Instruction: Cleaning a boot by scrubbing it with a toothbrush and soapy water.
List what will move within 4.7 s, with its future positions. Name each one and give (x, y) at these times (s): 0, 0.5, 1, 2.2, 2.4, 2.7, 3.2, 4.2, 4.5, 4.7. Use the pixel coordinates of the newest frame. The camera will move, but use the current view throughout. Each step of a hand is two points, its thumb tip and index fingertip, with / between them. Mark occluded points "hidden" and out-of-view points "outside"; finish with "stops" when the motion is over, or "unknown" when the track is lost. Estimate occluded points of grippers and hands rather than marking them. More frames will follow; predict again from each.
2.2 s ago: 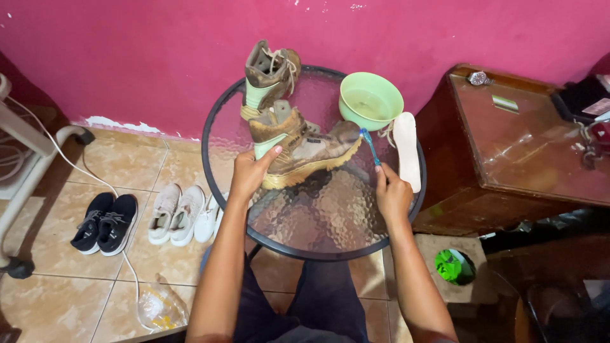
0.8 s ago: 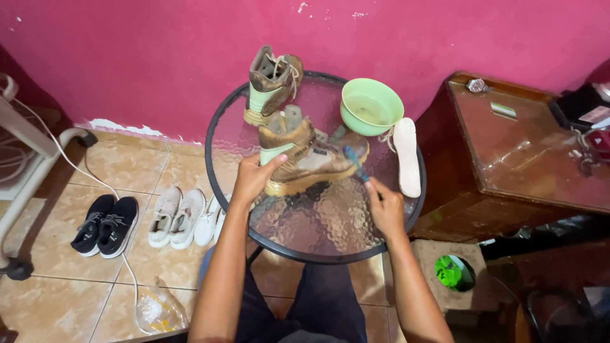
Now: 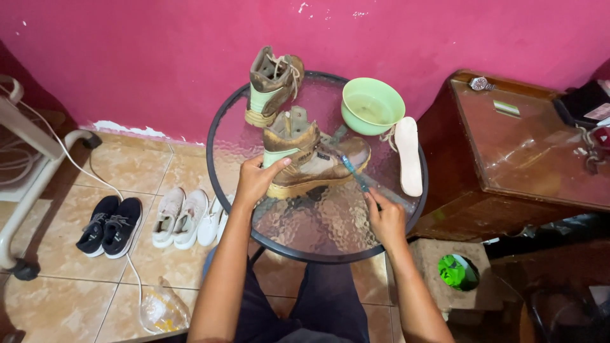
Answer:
brown boot with green heel: (311, 159) (311, 157) (310, 157) (310, 157) (310, 157) (314, 160) (313, 159) (319, 160) (332, 158) (333, 161)
blue toothbrush: (357, 177) (370, 174) (371, 174) (359, 175) (347, 176) (351, 181) (351, 173) (342, 186) (351, 186) (358, 180)
left hand: (291, 163)/(283, 163) (288, 159)/(281, 161) (288, 159)/(281, 162) (286, 159)/(281, 164) (286, 160)/(281, 164) (291, 164)/(284, 164) (293, 164)/(285, 164) (302, 171)/(270, 139) (335, 170)/(331, 141) (351, 139)/(347, 112)
right hand: (371, 193)/(373, 188) (377, 196)/(377, 191) (375, 197)/(376, 195) (371, 193)/(372, 188) (360, 196)/(362, 190) (364, 200)/(365, 195) (357, 202)/(359, 201) (355, 207)/(356, 201) (362, 205)/(359, 200) (367, 205)/(363, 200)

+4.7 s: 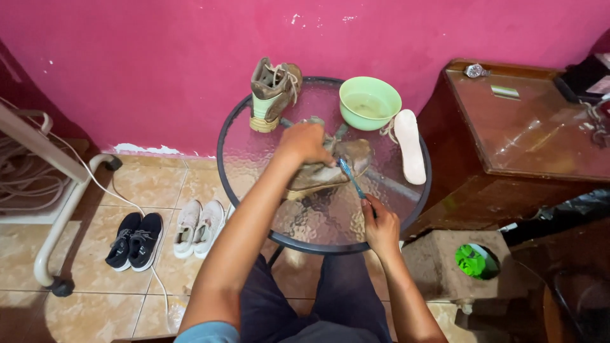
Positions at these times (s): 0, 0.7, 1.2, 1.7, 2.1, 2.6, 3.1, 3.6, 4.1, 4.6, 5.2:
brown boot with green heel: (326, 164) (311, 157) (293, 187) (286, 190) (282, 187) (284, 185) (283, 188) (283, 189) (284, 190) (283, 190) (285, 184)
blue toothbrush: (354, 180) (340, 167) (323, 188) (296, 181) (291, 180) (287, 186) (288, 187) (287, 192) (286, 196) (285, 200) (286, 188)
left hand: (341, 142)/(335, 117) (302, 160)/(300, 142) (273, 197)/(272, 187) (275, 205)/(271, 204) (272, 204)/(272, 199) (272, 204)/(273, 199) (273, 205)/(274, 204) (271, 204)/(270, 205) (271, 205)/(273, 202) (272, 206)/(275, 201) (272, 207)/(275, 208)
right hand: (364, 203)/(361, 199) (349, 191)/(341, 190) (338, 204)/(337, 192) (319, 208)/(308, 192) (310, 204)/(305, 196) (308, 209)/(301, 199) (300, 208)/(297, 199) (305, 215)/(301, 205) (302, 220)/(299, 210) (304, 227)/(299, 215) (305, 213)/(302, 202)

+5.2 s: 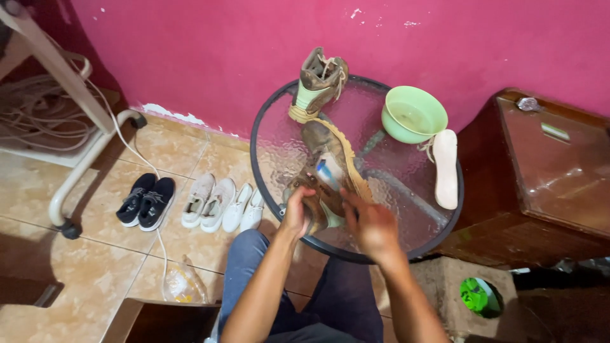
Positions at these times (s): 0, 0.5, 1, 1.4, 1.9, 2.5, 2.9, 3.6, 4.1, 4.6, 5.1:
blue toothbrush: (332, 178) (339, 180) (332, 180) (326, 178) (322, 180) (333, 180) (351, 199) (347, 199) (348, 208) (335, 201) (315, 182)
left hand: (309, 193)/(312, 195) (315, 193)/(315, 190) (315, 194)/(317, 191) (316, 191)/(319, 189) (312, 193)/(317, 191) (314, 192)/(315, 190) (312, 196)/(313, 196) (307, 190)/(314, 191) (304, 188)/(309, 187) (297, 176)/(315, 175) (295, 172)/(314, 169)
right hand: (346, 207)/(343, 195) (347, 205)/(343, 197) (339, 207)/(336, 199) (334, 205)/(332, 196) (330, 208)/(329, 198) (346, 209)/(346, 198) (365, 225)/(360, 213) (358, 224)/(355, 211) (357, 237)/(350, 221) (346, 233)/(344, 216) (329, 213)/(326, 201)

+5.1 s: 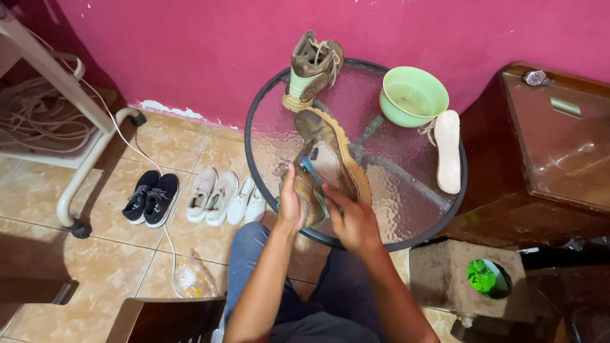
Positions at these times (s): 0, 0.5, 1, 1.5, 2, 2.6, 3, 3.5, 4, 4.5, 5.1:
blue toothbrush: (315, 175) (322, 182) (335, 209) (338, 211) (310, 186) (309, 178) (309, 179) (335, 192) (338, 196) (314, 176) (317, 178)
right hand: (330, 206)/(326, 194) (332, 208)/(328, 195) (348, 234)/(343, 219) (355, 238)/(345, 221) (328, 212)/(321, 198) (325, 205)/(320, 192) (325, 204)/(320, 192) (346, 217)/(341, 200) (354, 226)/(350, 209) (330, 203)/(326, 190) (331, 202)/(326, 188)

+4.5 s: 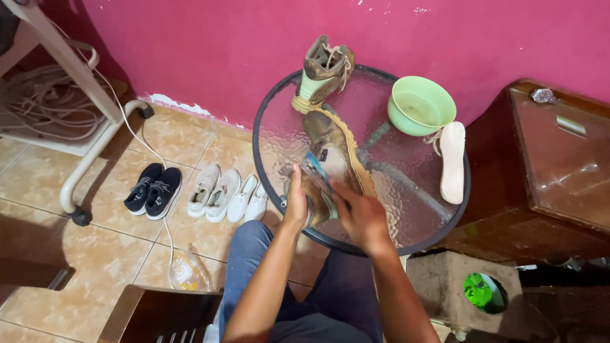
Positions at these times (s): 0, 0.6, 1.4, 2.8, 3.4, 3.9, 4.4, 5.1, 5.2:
blue toothbrush: (321, 172) (325, 175) (334, 205) (319, 191) (318, 194) (325, 204) (325, 201) (315, 194) (301, 180)
left hand: (298, 163)/(318, 159) (299, 165)/(320, 165) (298, 163)/(321, 156) (299, 172)/(314, 164) (302, 169)/(320, 168) (287, 175)/(316, 167) (295, 170)/(322, 174) (307, 181)/(315, 173) (312, 183)/(310, 167)
right hand: (336, 200)/(332, 188) (337, 199)/(333, 185) (350, 236)/(342, 217) (333, 219)/(330, 206) (335, 221)/(327, 204) (343, 233)/(334, 217) (346, 230)/(337, 212) (344, 222)/(334, 210) (331, 212)/(323, 202)

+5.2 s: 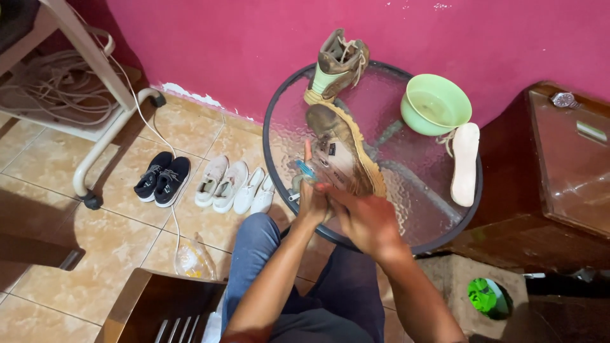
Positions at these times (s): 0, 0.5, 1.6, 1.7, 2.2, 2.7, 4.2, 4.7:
blue toothbrush: (310, 173) (313, 176) (334, 190) (325, 175) (329, 198) (347, 211) (337, 174) (336, 178)
left hand: (321, 176)/(320, 161) (331, 183)/(313, 149) (295, 163)/(318, 144) (296, 158)/(318, 144) (289, 163)/(313, 142) (297, 165)/(316, 140) (319, 158)/(326, 169) (319, 159)/(326, 168)
right hand: (339, 207)/(331, 196) (345, 205)/(332, 190) (350, 220)/(345, 202) (341, 204)/(337, 189) (347, 225)/(340, 208) (368, 239)/(362, 221) (349, 204)/(347, 189) (347, 210)/(346, 194)

